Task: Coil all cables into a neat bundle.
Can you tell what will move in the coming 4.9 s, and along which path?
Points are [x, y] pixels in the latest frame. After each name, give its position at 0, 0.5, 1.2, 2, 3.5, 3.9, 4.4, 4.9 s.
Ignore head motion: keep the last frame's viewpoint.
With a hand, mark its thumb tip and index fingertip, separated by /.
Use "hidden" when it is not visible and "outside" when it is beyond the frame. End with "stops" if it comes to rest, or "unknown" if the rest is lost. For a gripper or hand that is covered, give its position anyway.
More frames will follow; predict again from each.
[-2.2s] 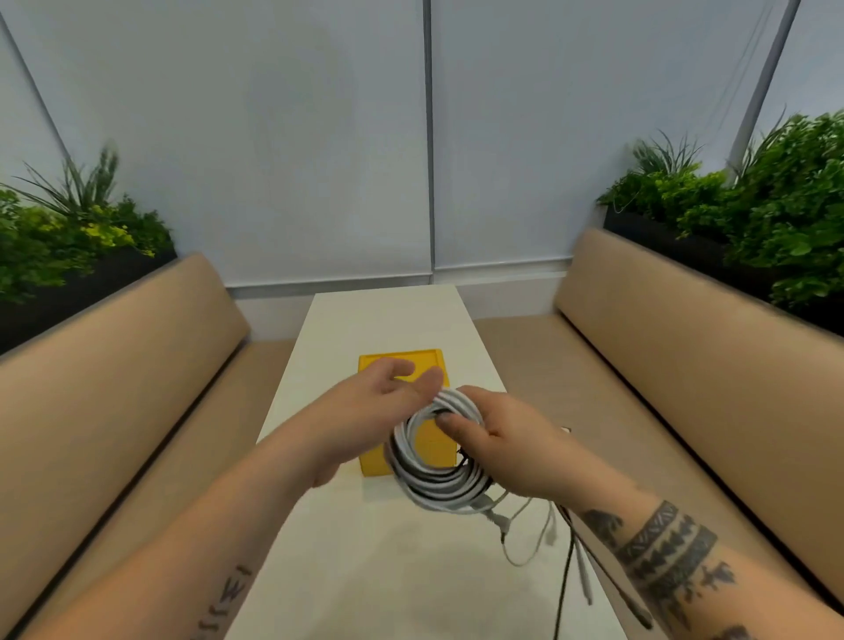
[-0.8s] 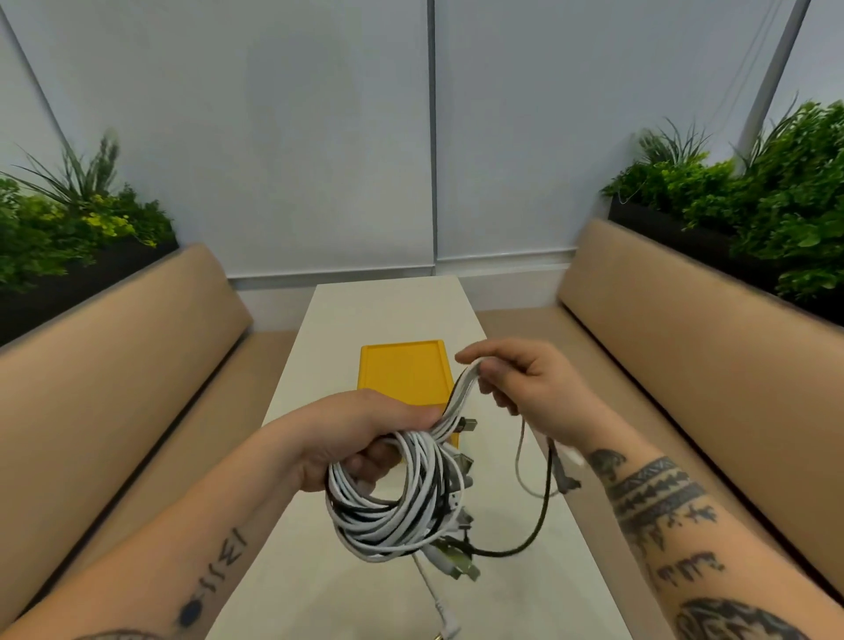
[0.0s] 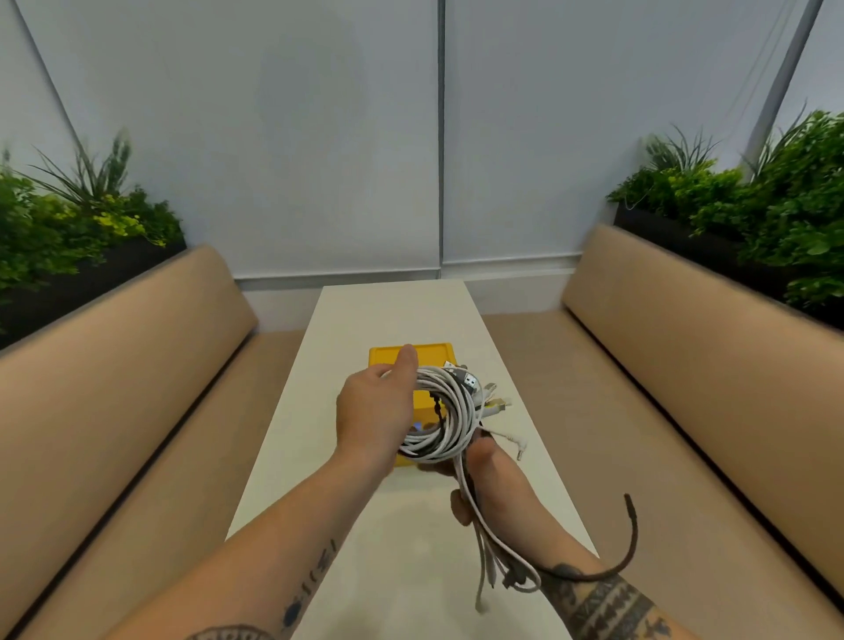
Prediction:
bundle of white and black cables: [435, 414] [461, 437] [456, 458] [414, 441] [417, 475] [406, 492] [421, 497] [413, 502]
left hand: [405, 341]/[412, 389] [433, 390]/[448, 435] [479, 432]/[466, 438] [422, 403]/[410, 431] [432, 445]/[423, 469] [429, 462]/[422, 484] [441, 465]/[432, 487] [425, 468]/[421, 491]
right hand: [455, 428]/[427, 447] [469, 406]/[467, 450] [453, 431]/[456, 450] [468, 488]/[449, 474] [471, 412]/[457, 389] [449, 425]/[454, 378] [461, 446]/[467, 391] [486, 414]/[473, 441]

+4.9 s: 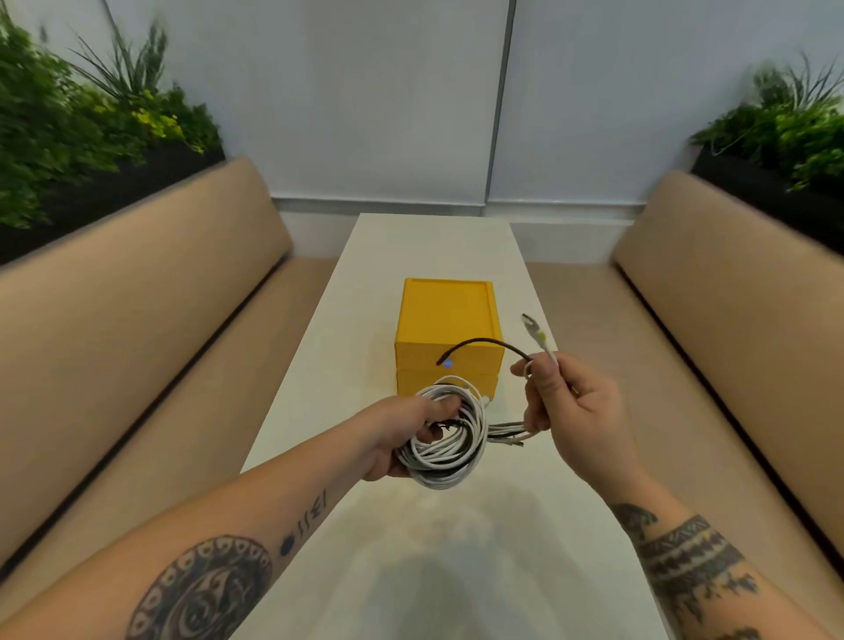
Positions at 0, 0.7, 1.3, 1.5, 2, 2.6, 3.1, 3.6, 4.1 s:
bundle of white and black cables: [443, 434] [447, 439] [442, 437] [441, 433] [443, 437] [436, 449] [440, 434] [449, 436] [449, 460]
left hand: [457, 403]/[449, 425] [468, 404]/[447, 427] [474, 409]/[459, 421] [465, 401]/[446, 424] [462, 417]/[448, 427] [467, 418]/[467, 439] [459, 402]/[456, 430] [467, 408]/[465, 429] [471, 437]/[466, 448]
right hand: [539, 353]/[518, 380] [490, 400]/[521, 436] [467, 395]/[466, 403] [481, 400]/[466, 398] [463, 442]/[442, 419] [460, 435]/[443, 399] [523, 371]/[502, 352] [500, 405]/[475, 393] [478, 454]/[455, 448]

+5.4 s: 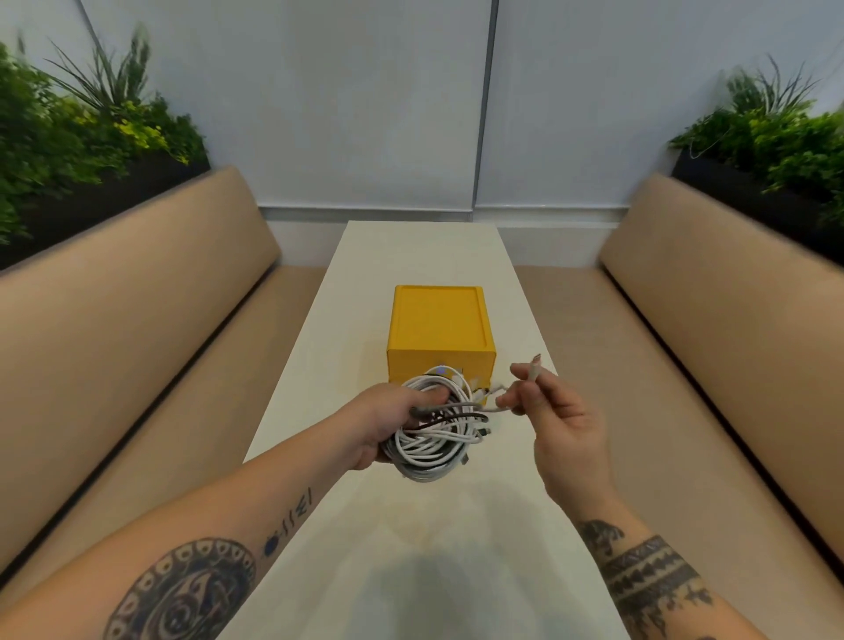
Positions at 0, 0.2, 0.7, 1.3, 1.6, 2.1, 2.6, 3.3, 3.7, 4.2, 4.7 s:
bundle of white and black cables: [430, 426] [434, 427] [436, 439] [431, 434] [436, 438] [455, 452] [440, 405] [459, 418] [458, 425] [468, 428] [469, 418]
left hand: [449, 392]/[442, 415] [462, 390]/[437, 409] [467, 402]/[438, 423] [449, 402]/[446, 428] [459, 402]/[452, 424] [480, 425]/[469, 433] [451, 371]/[457, 396] [479, 378]/[472, 407] [482, 385]/[470, 410] [489, 387]/[486, 416] [481, 381]/[490, 414]
right hand: [520, 380]/[509, 370] [475, 401]/[457, 380] [470, 424]/[446, 424] [486, 416]/[469, 387] [462, 432]/[454, 423] [479, 429]/[470, 424] [553, 417]/[538, 383] [510, 403]/[513, 402] [508, 415]/[506, 405] [513, 409]/[510, 384] [519, 388]/[522, 376]

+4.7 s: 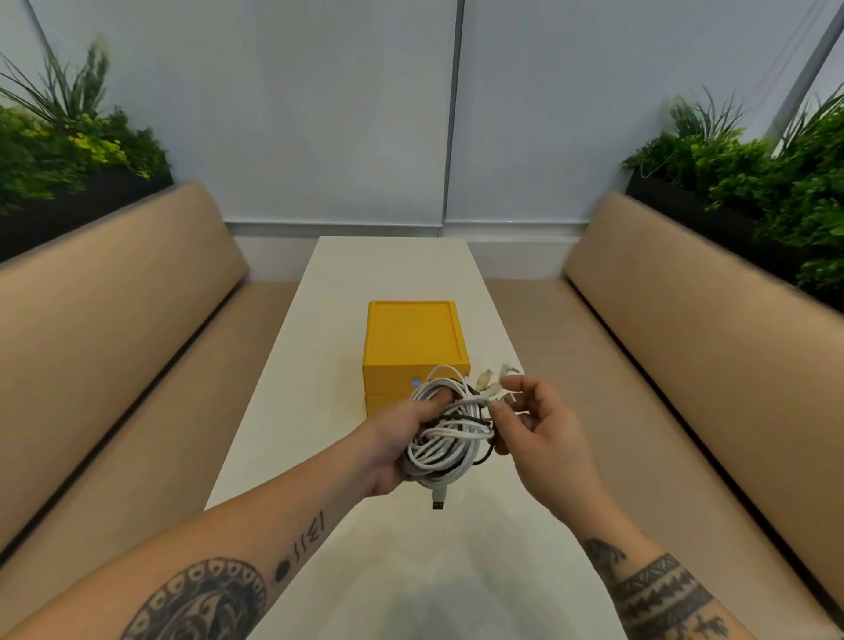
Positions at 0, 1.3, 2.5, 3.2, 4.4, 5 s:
bundle of white and black cables: [447, 431] [405, 389] [396, 428] [406, 414] [435, 415] [408, 407]
left hand: [457, 395]/[467, 426] [420, 375]/[427, 381] [400, 414]/[409, 424] [418, 405]/[433, 416] [434, 383]/[448, 404] [409, 377]/[428, 396]
right hand: [494, 400]/[497, 388] [472, 448]/[489, 415] [437, 431]/[443, 444] [425, 430]/[415, 434] [434, 420]/[423, 403] [454, 415]/[474, 374]

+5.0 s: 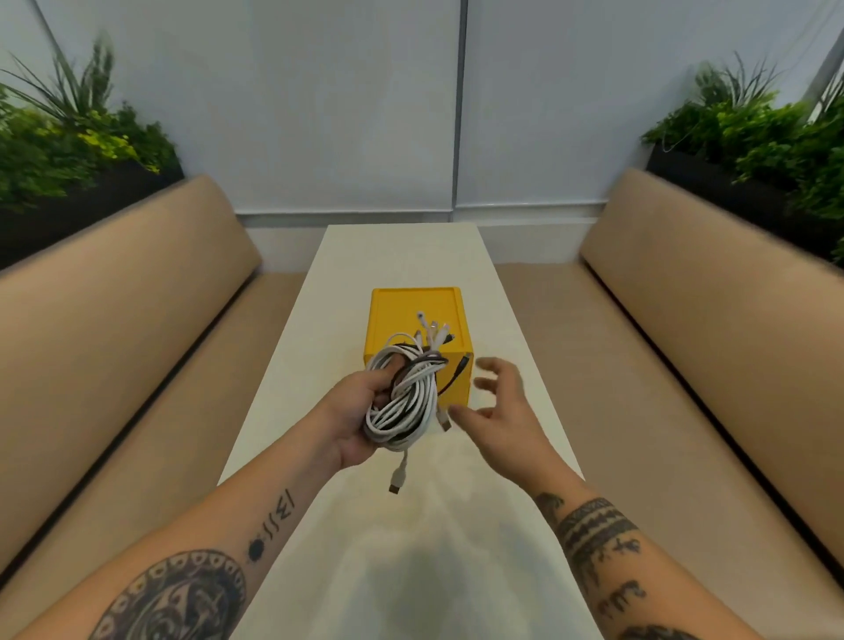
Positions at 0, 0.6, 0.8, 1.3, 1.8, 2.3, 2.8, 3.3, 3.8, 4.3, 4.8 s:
bundle of white and black cables: [404, 396] [420, 390] [403, 414] [403, 440] [408, 428] [414, 440] [410, 445] [407, 443] stops
left hand: [404, 366]/[424, 384] [417, 345]/[426, 376] [399, 378]/[386, 405] [412, 405]/[402, 421] [412, 396]/[400, 412] [424, 404]/[408, 428] [428, 420]/[422, 437] [404, 423]/[405, 432] [428, 421]/[416, 433] [418, 421]/[410, 432] [412, 427]/[408, 433]
right hand: [449, 404]/[471, 362] [417, 429]/[410, 434] [442, 425]/[441, 442] [442, 452]/[439, 452] [452, 426]/[443, 422] [449, 426]/[460, 411] [434, 425]/[426, 427] [431, 412]/[432, 382] [419, 435]/[403, 427] [407, 440]/[399, 431] [420, 439]/[400, 445]

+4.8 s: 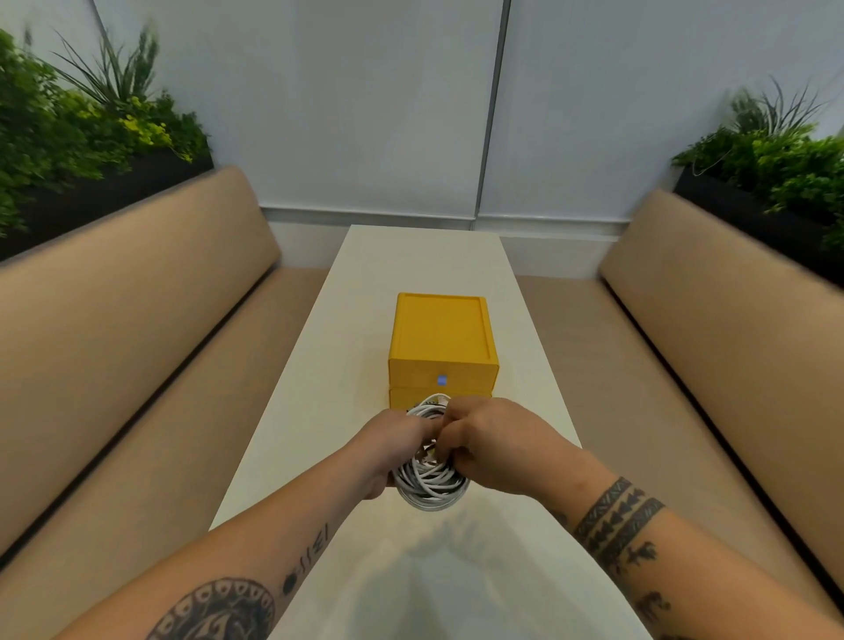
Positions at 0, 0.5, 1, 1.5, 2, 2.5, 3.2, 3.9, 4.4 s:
bundle of white and black cables: [431, 457] [434, 459] [429, 435] [432, 419] [430, 434] [434, 445] [436, 434] [443, 434] [426, 430]
left hand: [441, 438]/[436, 444] [447, 432]/[450, 446] [450, 408]/[450, 414] [429, 382]/[452, 402] [438, 398]/[436, 423] [440, 417]/[435, 434] [449, 400]/[438, 420] [448, 391]/[447, 412] [420, 394]/[440, 416]
right hand: [451, 452]/[430, 455] [451, 445]/[416, 435] [427, 434]/[410, 451] [490, 425]/[471, 433] [478, 388]/[465, 381] [455, 407]/[435, 406] [458, 408]/[441, 407] [438, 416]/[457, 384] [529, 349]/[523, 365]

